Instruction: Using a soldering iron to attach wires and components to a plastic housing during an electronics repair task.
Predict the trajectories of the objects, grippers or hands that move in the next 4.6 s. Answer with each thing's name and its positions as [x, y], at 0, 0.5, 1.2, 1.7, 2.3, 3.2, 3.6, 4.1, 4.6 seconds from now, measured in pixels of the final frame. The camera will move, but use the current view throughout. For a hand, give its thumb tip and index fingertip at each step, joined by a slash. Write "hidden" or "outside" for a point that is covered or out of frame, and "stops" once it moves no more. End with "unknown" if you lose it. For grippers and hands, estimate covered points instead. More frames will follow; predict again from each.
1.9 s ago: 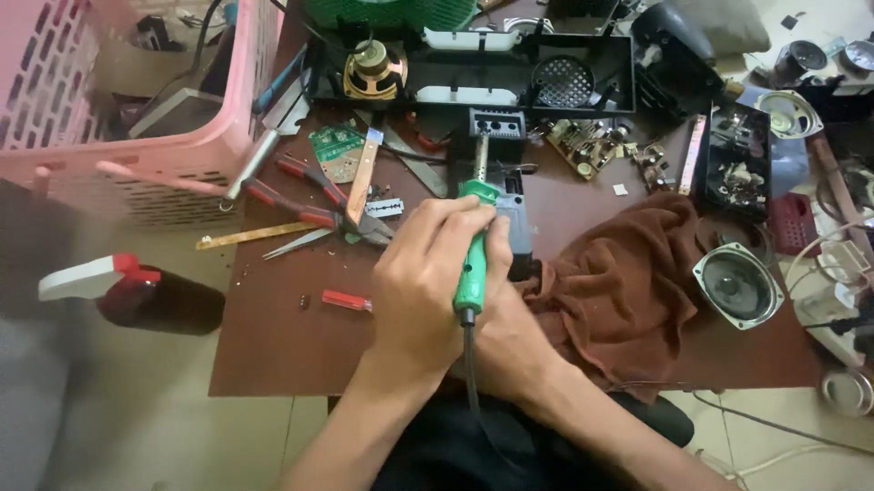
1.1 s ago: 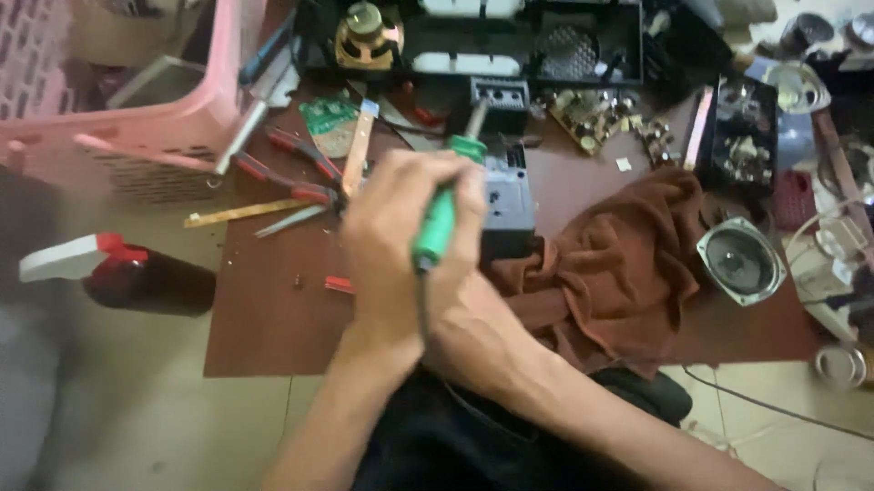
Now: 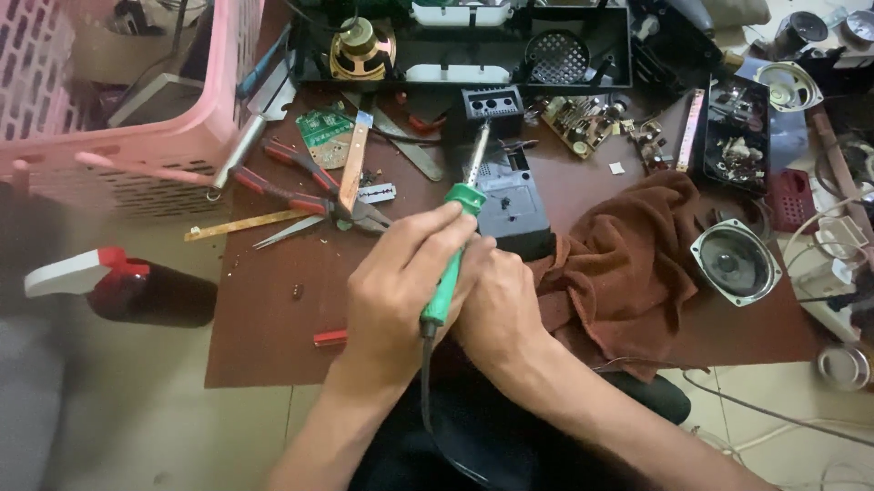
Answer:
green soldering iron: [463, 205] [460, 194] [407, 161] [399, 154] [384, 162] [415, 134] [441, 138] stops
black plastic radio housing: [503, 180] [503, 180] [489, 178] [500, 182] [543, 142] [510, 198] [500, 194] [494, 192] [492, 192]
left hand: [487, 246]/[474, 216] [486, 225]/[468, 209] [443, 190]/[421, 171] [397, 223]/[447, 186] [388, 213]/[394, 195] [463, 163]/[441, 144] [481, 173]/[454, 148] [483, 174]/[456, 157] [481, 178]/[456, 161]
right hand: [460, 269]/[464, 278] [456, 275]/[459, 286] [481, 127]/[473, 134] [465, 216]/[506, 166] [507, 177]/[587, 129] [511, 220]/[551, 201] [505, 161]/[502, 153] [502, 153]/[512, 158] [497, 158]/[504, 169]

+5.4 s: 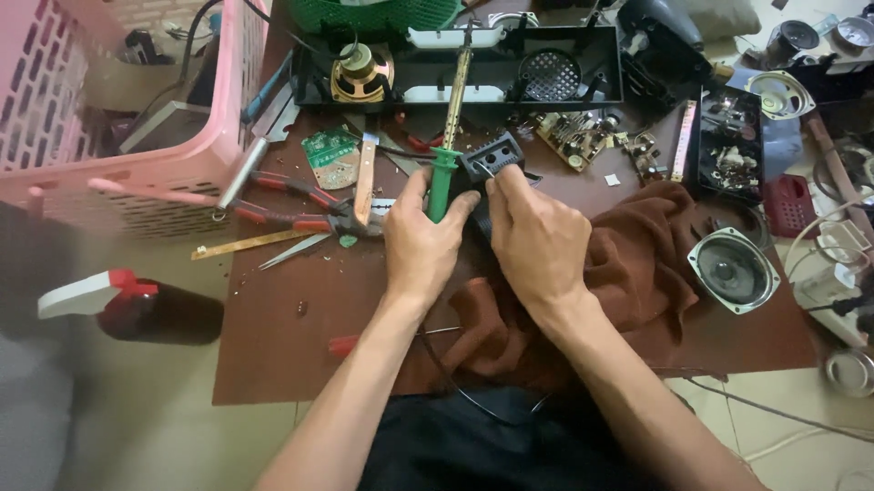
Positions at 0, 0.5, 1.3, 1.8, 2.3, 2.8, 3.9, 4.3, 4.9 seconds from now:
green soldering iron: [444, 164] [447, 161] [447, 162] [447, 161] [446, 160] [447, 160] [421, 149] [405, 169] [439, 193]
black plastic radio housing: [485, 207] [491, 210] [493, 217] [502, 218] [486, 215] [484, 214] [492, 218] [495, 215] [481, 189]
flat metal tweezers: [490, 175] [499, 170] [489, 174] [507, 165] [490, 168] [485, 168] [546, 183] [533, 195] [519, 174]
left hand: [480, 196]/[452, 177] [484, 191]/[454, 174] [480, 193]/[455, 175] [482, 191]/[456, 173] [482, 193]/[455, 175] [481, 192]/[455, 173] [435, 178]/[428, 173] [418, 196]/[415, 194] [437, 215]/[445, 224]
right hand: [493, 183]/[501, 194] [503, 176]/[516, 186] [495, 180]/[494, 206] [507, 169]/[508, 197] [493, 171]/[495, 200] [488, 172]/[492, 204] [502, 215]/[525, 199] [495, 200]/[521, 198] [474, 215]/[516, 207]

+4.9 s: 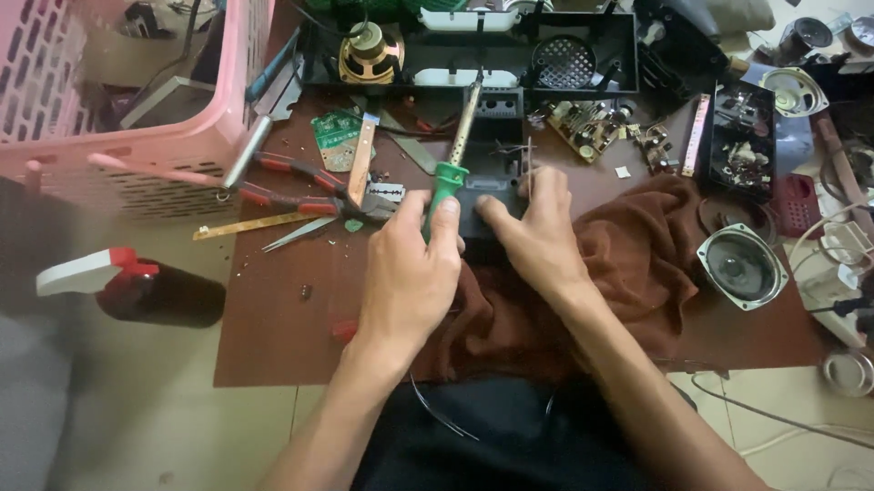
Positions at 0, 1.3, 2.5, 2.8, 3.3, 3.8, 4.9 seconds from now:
green soldering iron: [449, 179] [438, 212] [442, 207] stops
left hand: [447, 202]/[454, 211] [442, 242]/[429, 230] [446, 235]/[433, 231] [445, 234]/[430, 240] [436, 228]/[426, 248] [430, 232]/[417, 243] [432, 231]/[418, 239]
right hand: [482, 204]/[525, 197] [505, 202]/[516, 197] stops

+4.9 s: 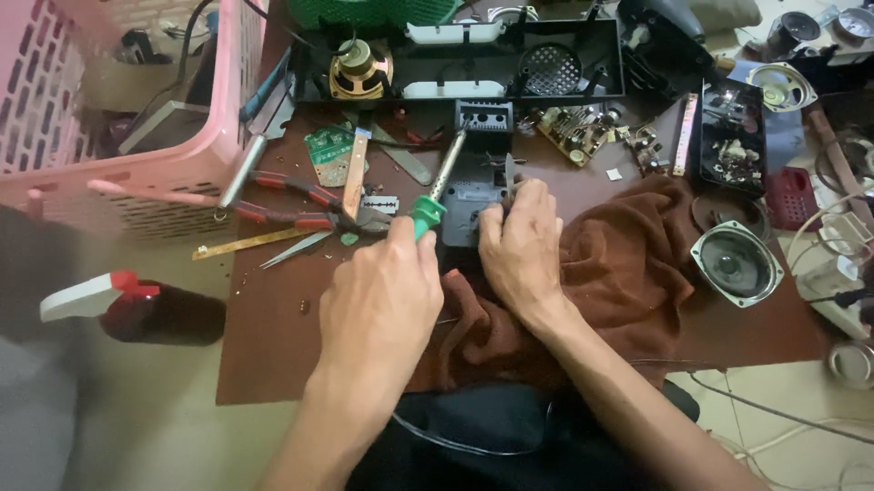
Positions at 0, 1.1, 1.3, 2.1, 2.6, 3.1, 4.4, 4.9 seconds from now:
green soldering iron: [427, 213] [434, 210] [431, 212] [438, 211] [437, 217] [440, 213] [417, 107] [419, 122]
black plastic radio housing: [477, 181] [479, 180] [478, 180] [482, 182] [480, 183] [481, 183] [477, 191] [489, 211]
flat metal tweezers: [509, 175] [510, 173] [511, 173] [520, 185] [517, 187] [516, 186] [486, 131] [483, 156]
left hand: [424, 241]/[411, 249] [439, 240]/[417, 250] [433, 241]/[411, 252] [439, 239]/[418, 251] [440, 247]/[418, 258] [444, 241]/[420, 255] [463, 148]/[438, 144] [470, 173]/[438, 156]
right hand: [494, 209]/[508, 202] [499, 205]/[508, 198] [501, 206]/[510, 197] [495, 202]/[530, 224] [513, 199]/[518, 218] [511, 197]/[516, 214] [486, 146]/[487, 160] [489, 160]/[487, 193]

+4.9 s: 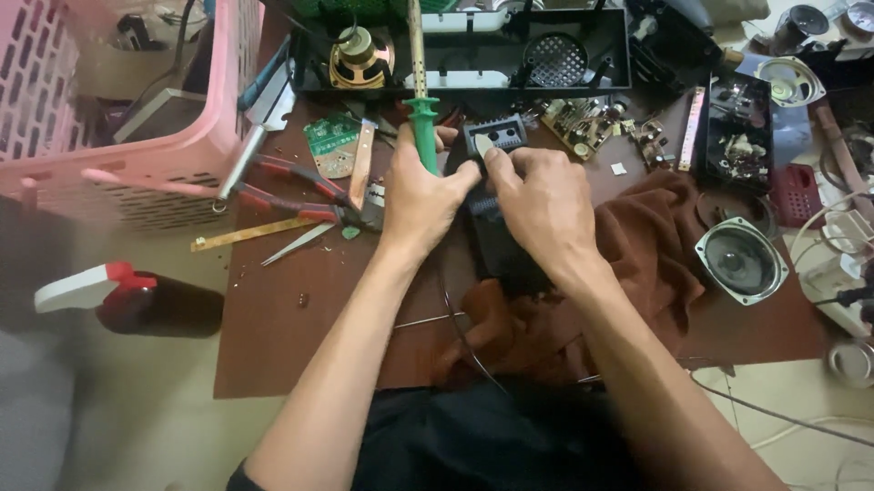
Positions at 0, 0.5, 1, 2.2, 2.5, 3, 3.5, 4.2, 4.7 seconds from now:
green soldering iron: [422, 113] [425, 118] [427, 117] [428, 115] [429, 114] [431, 115] [432, 115] [458, 105] [467, 215]
black plastic radio housing: [492, 205] [489, 206] [484, 207] [483, 205] [492, 201] [488, 202] [487, 204] [510, 185] [506, 181]
flat metal tweezers: [486, 149] [480, 149] [482, 149] [485, 145] [515, 138] [496, 142] [491, 144] [578, 114] [572, 122]
left hand: [473, 166]/[441, 148] [471, 169]/[440, 150] [471, 167]/[440, 150] [472, 169]/[440, 152] [472, 167]/[439, 150] [473, 167]/[442, 150] [473, 167]/[445, 148] [496, 142]/[460, 139] [468, 236]/[458, 260]
right hand: [493, 152]/[490, 187] [484, 155]/[490, 196] [490, 157]/[495, 193] [491, 151]/[497, 188] [518, 145]/[514, 180] [499, 149]/[501, 182] [501, 153]/[503, 183] [533, 149]/[559, 139] [544, 155]/[555, 150]

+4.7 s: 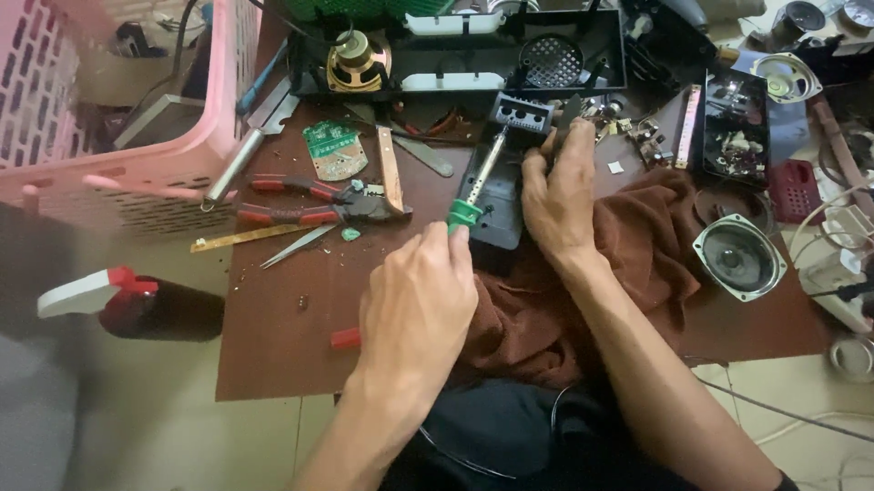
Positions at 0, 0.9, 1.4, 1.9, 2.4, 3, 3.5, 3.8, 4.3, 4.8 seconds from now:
green soldering iron: [463, 214] [465, 209] [472, 205] [467, 212] [471, 210] [462, 176] [416, 153] [424, 55] [489, 67] [444, 124]
black plastic radio housing: [501, 180] [503, 180] [504, 179] [506, 180] [506, 180] [503, 181] [496, 178] [496, 178] [508, 183] [493, 209]
flat metal tweezers: [567, 120] [565, 119] [565, 118] [565, 119] [564, 121] [568, 120] [609, 105] [512, 121] [538, 123] [499, 164]
left hand: [464, 235]/[455, 259] [462, 224]/[445, 257] [467, 218]/[447, 249] [463, 226]/[442, 254] [470, 224]/[445, 250] [440, 204]/[463, 186] [435, 204]/[451, 183] [451, 81]/[446, 79] [505, 135]/[502, 89] [487, 181]/[464, 151]
right hand: [540, 154]/[551, 148] [545, 157]/[551, 147] [544, 155]/[549, 146] [541, 159]/[547, 153] [542, 157]/[548, 153] [546, 153]/[554, 153] [593, 129]/[575, 132] [511, 135]/[489, 160] [540, 141]/[513, 170] [509, 181]/[508, 192]

